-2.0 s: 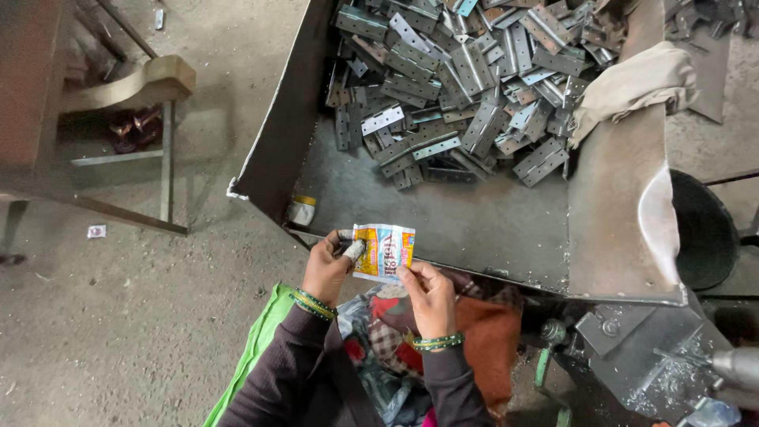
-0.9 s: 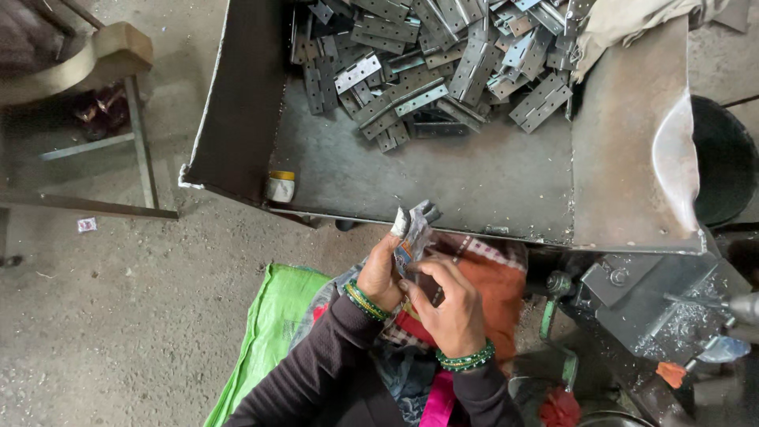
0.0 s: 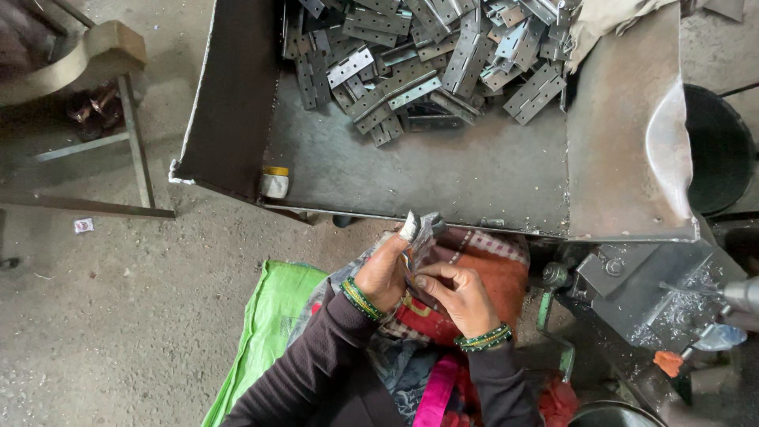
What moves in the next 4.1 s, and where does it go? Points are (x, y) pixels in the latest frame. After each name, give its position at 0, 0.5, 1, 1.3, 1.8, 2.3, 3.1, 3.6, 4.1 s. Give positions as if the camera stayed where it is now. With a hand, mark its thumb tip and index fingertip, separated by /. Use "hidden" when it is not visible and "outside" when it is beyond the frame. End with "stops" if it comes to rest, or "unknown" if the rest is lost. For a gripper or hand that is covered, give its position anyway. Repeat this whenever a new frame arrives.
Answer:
printed sachet wrapper with white inside: (417, 249) (425, 252) (426, 256) (425, 264) (490, 260) (499, 265) (480, 189) stops
left hand: (406, 237)/(430, 222) (406, 242)/(432, 231) (414, 243)/(443, 241) (409, 246)/(443, 234) (440, 248)/(450, 234) (453, 267)/(459, 245) (437, 217)/(446, 190) (437, 224)/(427, 176) (433, 213)/(424, 166)
right hand: (420, 282)/(415, 279) (418, 295)/(416, 285) (416, 297)/(414, 287) (419, 286)/(450, 253) (497, 265)/(502, 250) (506, 265)/(511, 248) (470, 192)/(490, 176) (445, 160)/(441, 158) (427, 161)/(416, 159)

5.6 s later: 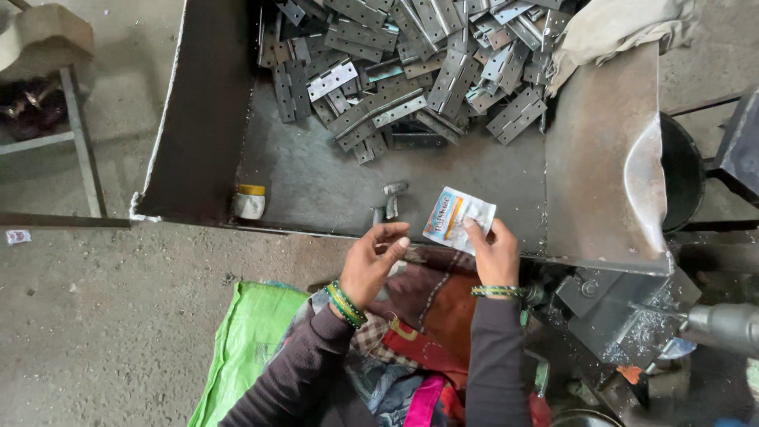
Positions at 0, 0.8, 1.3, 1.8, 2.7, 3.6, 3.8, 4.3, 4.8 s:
printed sachet wrapper with white inside: (459, 219) (519, 360) (513, 385) (493, 371) (476, 375) (498, 347) (503, 355) (503, 355) (492, 366)
left hand: (404, 243)/(404, 227) (496, 362)/(505, 354) (518, 376)/(524, 351) (503, 346)/(503, 341) (489, 352)/(491, 345) (510, 369)/(512, 326) (499, 356)/(501, 338) (501, 366)/(498, 352) (501, 375)/(497, 364)
right hand: (466, 223)/(473, 223) (531, 361)/(521, 344) (512, 372)/(492, 353) (503, 387)/(505, 364) (503, 372)/(489, 361) (494, 374)/(491, 340) (497, 368)/(496, 342) (500, 369)/(498, 346) (496, 373)/(493, 351)

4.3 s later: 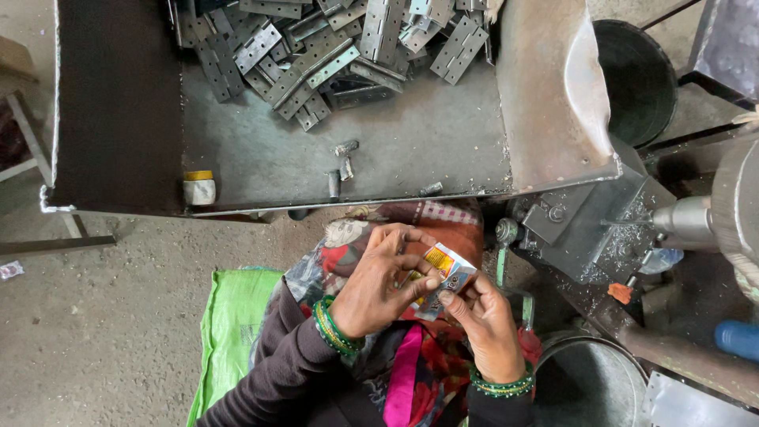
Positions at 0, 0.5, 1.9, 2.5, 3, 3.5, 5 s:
printed sachet wrapper with white inside: (440, 279) (432, 292) (394, 228) (230, 267) (114, 295) (41, 305) (37, 320)
left hand: (435, 289)/(433, 276) (437, 297)/(436, 289) (404, 247)/(401, 232) (232, 262)/(222, 263) (103, 297)/(91, 303) outside outside
right hand: (446, 296)/(444, 276) (442, 300)/(440, 281) (415, 248)/(421, 237) (243, 247)/(234, 236) (123, 275)/(111, 261) (49, 279)/(55, 271) (35, 270)/(58, 260)

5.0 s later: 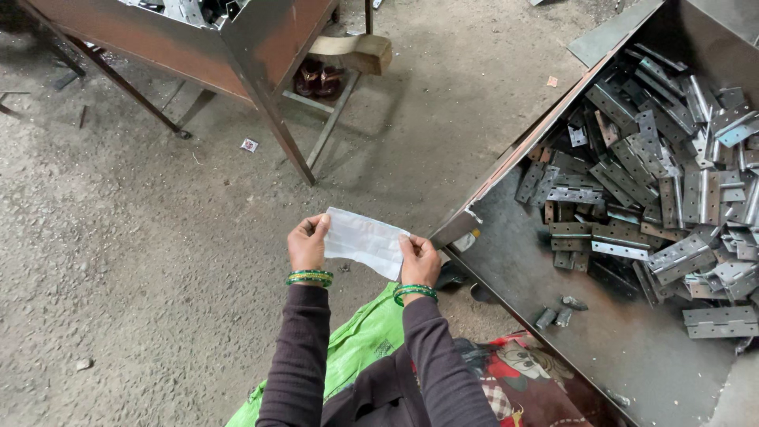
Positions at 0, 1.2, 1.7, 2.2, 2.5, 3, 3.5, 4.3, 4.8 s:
printed sachet wrapper with white inside: (365, 243) (423, 243) (437, 318) (477, 354) (505, 367) (522, 387) (579, 375) (603, 358) (603, 358)
white wrapper piece: hidden hidden hidden hidden hidden (518, 331) (481, 296) (545, 383) outside
left hand: (331, 197)/(333, 200) (444, 226)/(444, 216) (449, 303)/(457, 297) (503, 335)/(475, 339) (528, 342)/(510, 352) (526, 306)/(522, 314) (481, 267)/(481, 268) (543, 365)/(544, 354) outside
right hand: (399, 220)/(404, 221) (492, 324)/(491, 315) (469, 342)/(478, 331) (515, 373)/(519, 373) (544, 386)/(549, 389) (571, 389)/(567, 385) (626, 371)/(618, 373) (577, 384)/(571, 375) outside

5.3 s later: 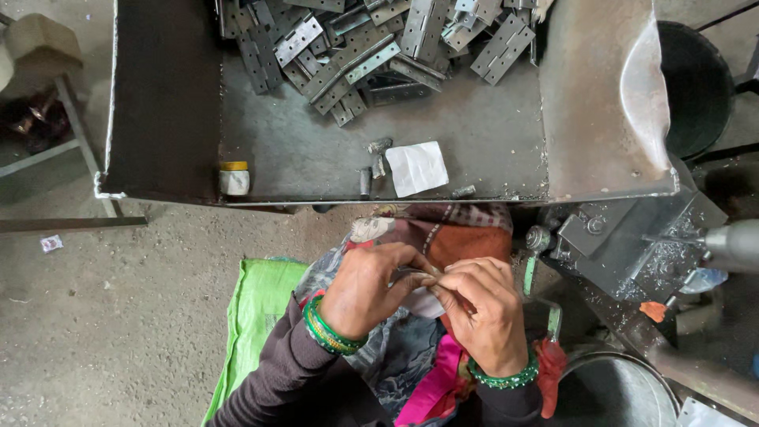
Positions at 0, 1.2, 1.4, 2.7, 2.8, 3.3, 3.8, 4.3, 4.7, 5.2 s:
white wrapper piece: (423, 299) (421, 288) (422, 291) (428, 247) (432, 246) (441, 221) (487, 215) (497, 233) (464, 219) (448, 230)
small white wrapper strip: hidden hidden hidden (411, 226) (413, 227) (413, 205) (386, 190) (472, 151) (463, 163) (463, 163)
left hand: (425, 280)/(425, 271) (427, 278)/(422, 270) (428, 275)/(423, 269) (417, 251)/(410, 214) (418, 249)/(414, 218) (422, 210)/(420, 202) (396, 182)/(392, 178) (489, 153)/(478, 130) (462, 216)/(455, 212) (453, 232)/(446, 222)
right hand: (433, 286)/(440, 280) (431, 285)/(436, 277) (435, 281)/(435, 277) (437, 260)/(444, 228) (436, 259)/(438, 235) (444, 217)/(440, 211) (480, 205)/(478, 201) (503, 230)/(504, 219) (468, 223)/(469, 210) (458, 246)/(465, 242)

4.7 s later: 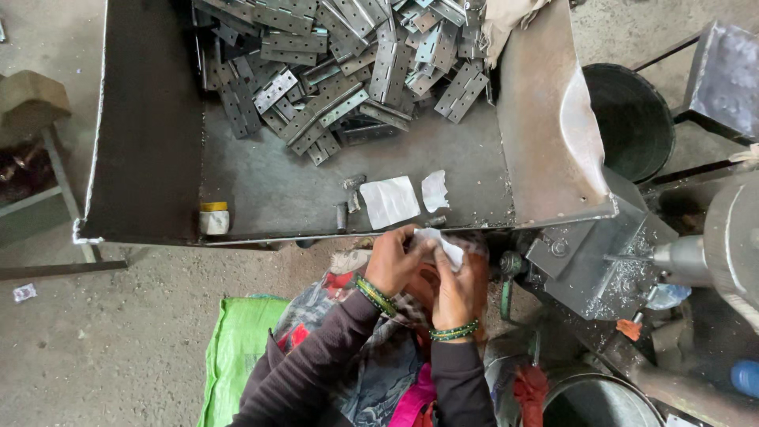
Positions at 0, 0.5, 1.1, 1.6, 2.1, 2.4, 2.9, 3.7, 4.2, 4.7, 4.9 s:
printed sachet wrapper with white inside: (389, 202) (389, 202) (389, 202) (389, 202) (389, 202) (389, 202) (389, 202) (389, 202) (343, 207) (331, 211) (344, 245)
white wrapper piece: (440, 246) (425, 257) (459, 225) (458, 202) stops
small white wrapper scrap: hidden hidden (415, 196) (440, 184) (454, 182) (447, 185) (431, 188) hidden hidden hidden (420, 207)
left hand: (434, 241)/(428, 238) (426, 257)/(420, 248) (431, 181)/(413, 191) (442, 159)/(437, 155) (451, 173)/(454, 161) (451, 183)/(448, 176) (452, 185)/(438, 188) (255, 212)/(223, 184) (270, 220)/(240, 190) (328, 236)/(302, 200) (349, 244)/(350, 227)
right hand: (440, 248)/(442, 236) (431, 270)/(438, 266) (462, 210)/(469, 209) (454, 184)/(464, 166) (452, 177)/(467, 164) (452, 192)/(458, 186) (443, 205)/(449, 207) (376, 204)/(366, 170) (362, 209)/(353, 175) (368, 200)/(381, 193) (382, 237)/(385, 220)

